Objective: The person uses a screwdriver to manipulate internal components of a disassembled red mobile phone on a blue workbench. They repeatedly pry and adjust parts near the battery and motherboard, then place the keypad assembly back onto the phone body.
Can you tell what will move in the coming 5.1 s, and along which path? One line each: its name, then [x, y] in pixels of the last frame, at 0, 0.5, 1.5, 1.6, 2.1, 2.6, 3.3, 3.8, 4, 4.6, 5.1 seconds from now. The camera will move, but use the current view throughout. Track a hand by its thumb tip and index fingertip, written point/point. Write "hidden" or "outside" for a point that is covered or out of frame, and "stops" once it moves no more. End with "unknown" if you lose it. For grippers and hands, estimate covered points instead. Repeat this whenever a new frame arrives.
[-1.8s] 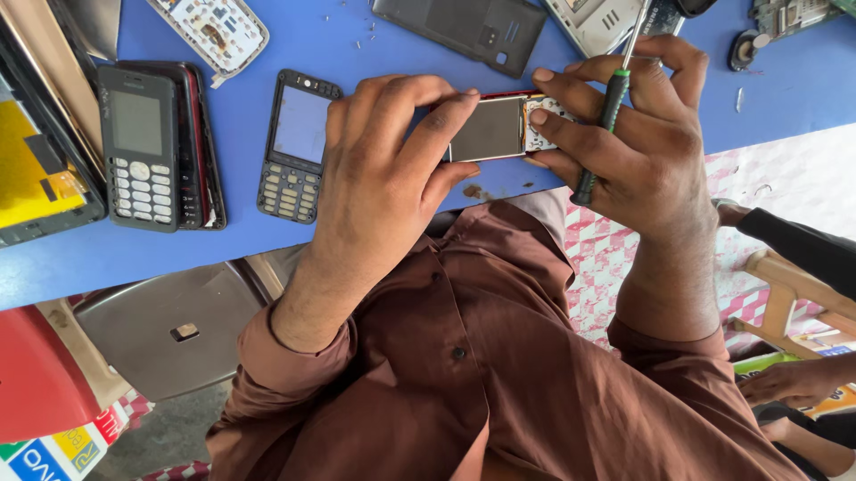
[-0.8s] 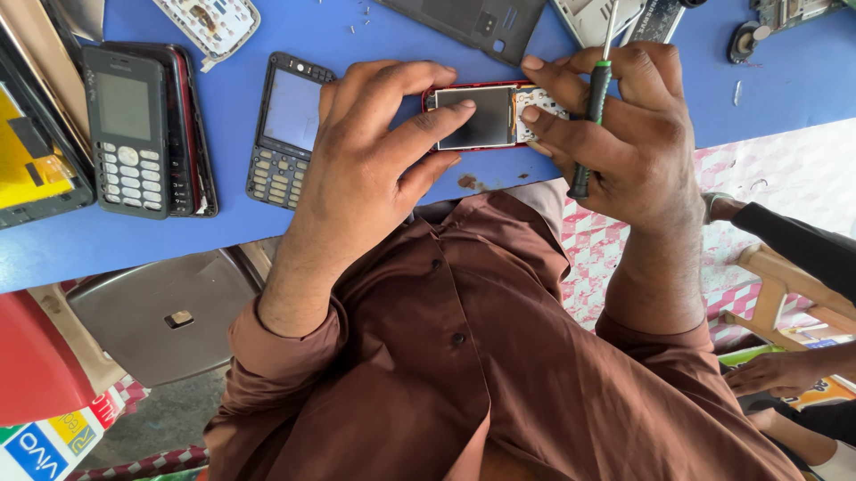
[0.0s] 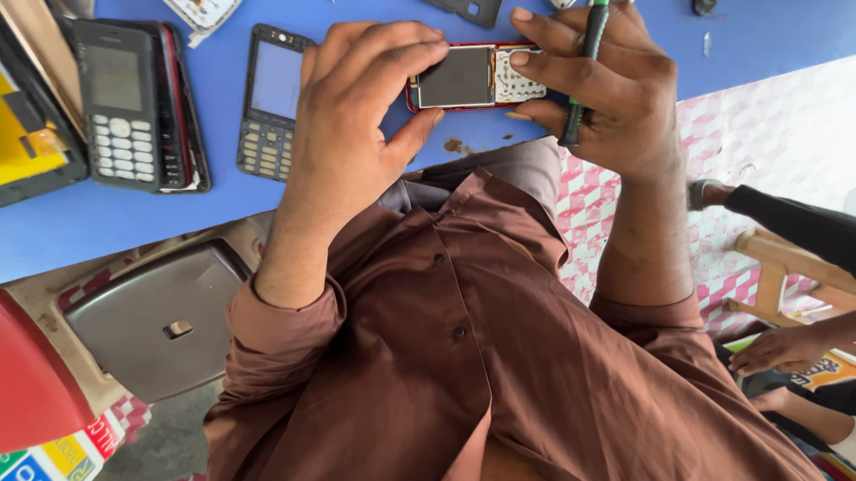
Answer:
green and black screwdriver: [593, 37] [656, 17] [596, 36] [597, 35] [593, 43] [607, 52] [626, 37] [625, 30] [619, 37] [597, 47] [607, 50]
left hand: [437, 119]/[435, 58] [425, 116]/[424, 45] [433, 111]/[435, 51] [437, 110]/[436, 51] [435, 106]/[439, 47] [437, 103]/[426, 25] [446, 105]/[429, 20] [445, 107]/[429, 16] [444, 110]/[431, 21] [442, 105]/[439, 35] [444, 105]/[437, 36]
right hand: [510, 123]/[528, 61] [553, 63]/[579, 39] [522, 133]/[532, 83] [518, 124]/[530, 78] [509, 136]/[527, 85] [506, 120]/[537, 92] [514, 107]/[547, 83] [512, 112]/[544, 75] [516, 121]/[543, 81] [511, 128]/[536, 86] [516, 124]/[532, 88]

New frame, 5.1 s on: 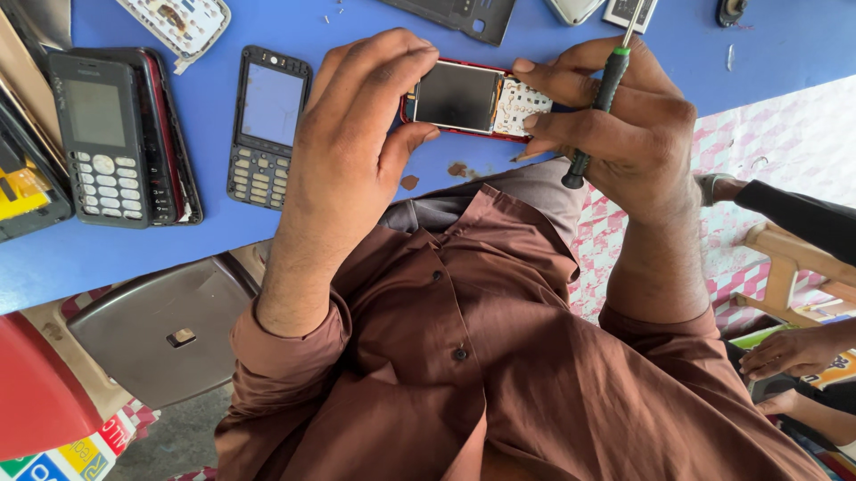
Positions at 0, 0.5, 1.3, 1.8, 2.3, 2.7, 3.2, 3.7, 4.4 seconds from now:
green and black screwdriver: [613, 75] [604, 87] [611, 84] [603, 89] [596, 88] [654, 72] [646, 67] [621, 68] [613, 101]
left hand: [437, 132]/[426, 64] [434, 130]/[434, 65] [446, 142]/[448, 67] [456, 136]/[457, 69] [438, 137]/[427, 56] [433, 132]/[432, 63] [434, 128]/[436, 67] [430, 128]/[434, 73] [429, 134]/[431, 75]
right hand: [514, 151]/[531, 115] [513, 171]/[533, 119] [528, 165]/[530, 123] [510, 174]/[535, 127] [500, 161]/[532, 127] [543, 160]/[572, 109] [569, 119]/[566, 100] [565, 126]/[554, 108] [542, 129]/[549, 118]

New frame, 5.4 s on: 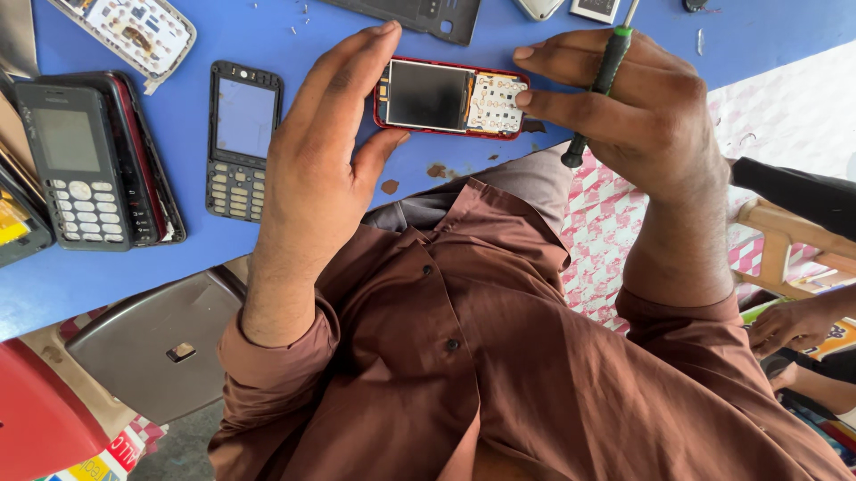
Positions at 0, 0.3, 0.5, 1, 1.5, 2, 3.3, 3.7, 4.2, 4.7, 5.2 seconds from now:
green and black screwdriver: [613, 56] [600, 66] [590, 78] [596, 70] [587, 53] [565, 60] [627, 45] [619, 58] [608, 73] [591, 86] [596, 86]
left hand: [410, 132]/[386, 42] [408, 131]/[389, 49] [409, 129]/[397, 57] [409, 130]/[391, 48] [409, 134]/[389, 48] [412, 133]/[394, 51] [416, 132]/[396, 42] [418, 130]/[403, 51] stops
right hand: [539, 108]/[527, 90] [525, 126]/[527, 104] [530, 110]/[520, 103] [520, 127]/[516, 101] [480, 151]/[514, 89] [494, 124]/[503, 99] [506, 131]/[538, 81] [494, 133]/[530, 92] [494, 134]/[527, 107] [490, 126]/[510, 96] [504, 122]/[513, 97]

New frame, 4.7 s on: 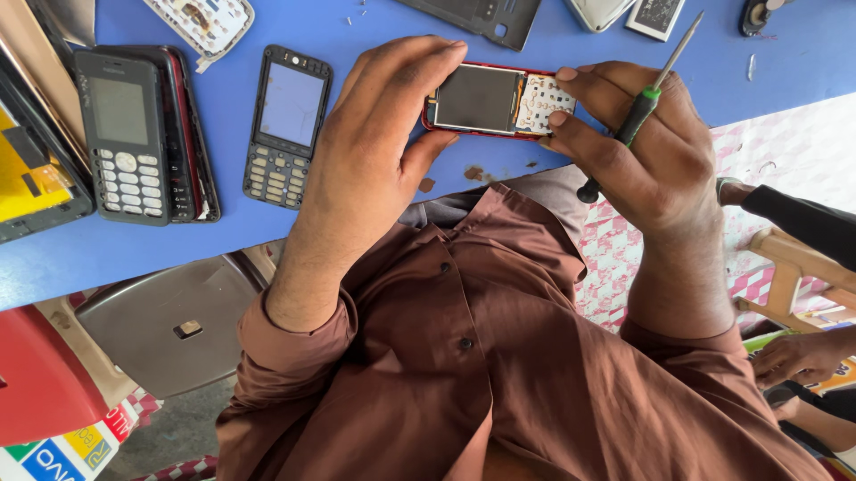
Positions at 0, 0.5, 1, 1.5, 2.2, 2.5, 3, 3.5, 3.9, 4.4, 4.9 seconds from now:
green and black screwdriver: [642, 108] [646, 108] [667, 67] [662, 63] [646, 58] [637, 65] [678, 55] [671, 30] [670, 30] [671, 24] [681, 41]
left hand: [456, 137]/[455, 58] [459, 145]/[454, 58] [461, 144]/[460, 58] [456, 147]/[462, 56] [454, 150]/[466, 50] [456, 146]/[460, 41] [456, 143]/[459, 38] [454, 147]/[452, 39] [455, 147]/[449, 51] stops
right hand: [533, 138]/[560, 111] [546, 135]/[562, 112] [551, 136]/[578, 85] [543, 143]/[578, 92] [538, 145]/[561, 94] [540, 141]/[561, 102] [542, 126]/[581, 81] [542, 131]/[587, 77] [546, 137]/[590, 75] [544, 136]/[590, 68] [543, 141]/[585, 81]

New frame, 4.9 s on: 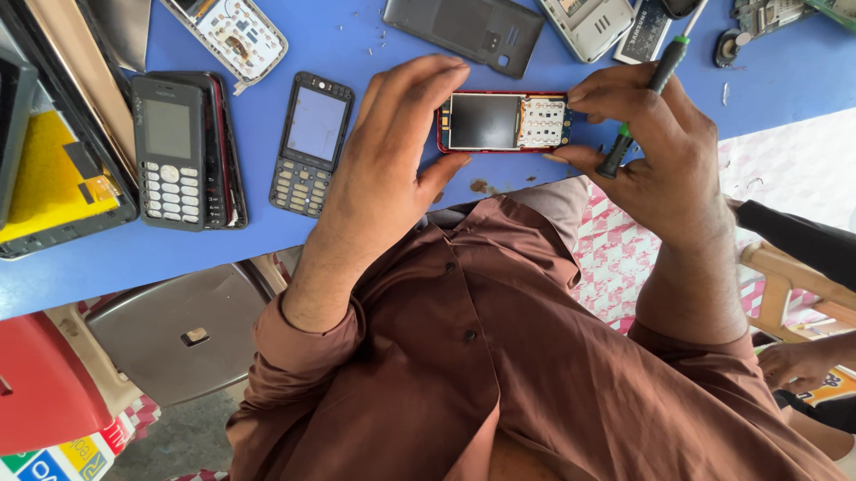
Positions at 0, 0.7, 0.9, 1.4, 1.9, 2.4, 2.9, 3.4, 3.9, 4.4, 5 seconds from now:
green and black screwdriver: [667, 65] [619, 91] [615, 94] [618, 100] [625, 104] [620, 100] [611, 106] [671, 78] [646, 86] [698, 79] [666, 99]
opened red phone with screen and keypad board: [503, 122] [508, 115] [508, 117] [507, 120] [508, 121] [508, 120] [507, 120] [514, 121] [510, 120] [514, 118] [525, 111]
left hand: [468, 163]/[461, 69] [466, 151]/[478, 113] [473, 149]/[477, 117] [466, 162]/[478, 118] [466, 156]/[459, 78] [466, 160]/[457, 77] [463, 153]/[461, 78] [473, 162]/[484, 106] [476, 158]/[495, 94] [479, 156]/[491, 93] [481, 152]/[508, 80]
right hand: [546, 152]/[584, 99] [547, 166]/[557, 129] [541, 167]/[553, 130] [543, 163]/[559, 134] [538, 172]/[558, 127] [541, 171]/[550, 130] [543, 168]/[545, 127] [593, 129]/[610, 102] [582, 135]/[576, 120] [612, 103]/[624, 93] [573, 166]/[597, 117]

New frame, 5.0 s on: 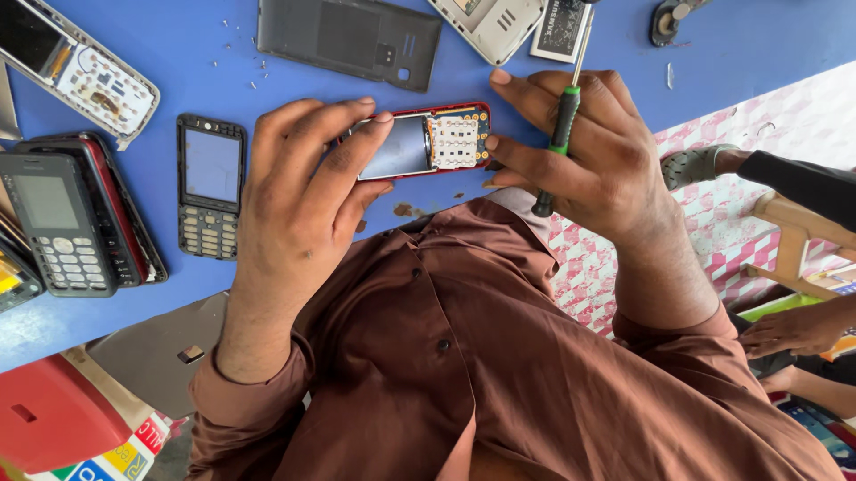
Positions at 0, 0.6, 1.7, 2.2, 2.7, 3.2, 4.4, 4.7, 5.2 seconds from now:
green and black screwdriver: [567, 110] [602, 98] [592, 110] [585, 106] [593, 107] [590, 102] [595, 166] [596, 161] [588, 160]
opened red phone with screen and keypad board: [417, 142] [418, 148] hidden [441, 143] [440, 138] [427, 135] [429, 133] [424, 133] [420, 131]
left hand: [388, 184]/[383, 117] [397, 193]/[367, 110] [497, 155]/[512, 115] [504, 168]/[528, 101] [502, 142]/[517, 90] [495, 165]/[527, 98] [479, 145]/[523, 108] stops
right hand: [482, 191]/[493, 140] [498, 178]/[526, 132] [493, 197]/[536, 155] [490, 187]/[536, 158] [491, 180]/[542, 162] [486, 175]/[538, 157] [634, 144]/[571, 140] [637, 140]/[571, 133] [622, 136]/[564, 131]

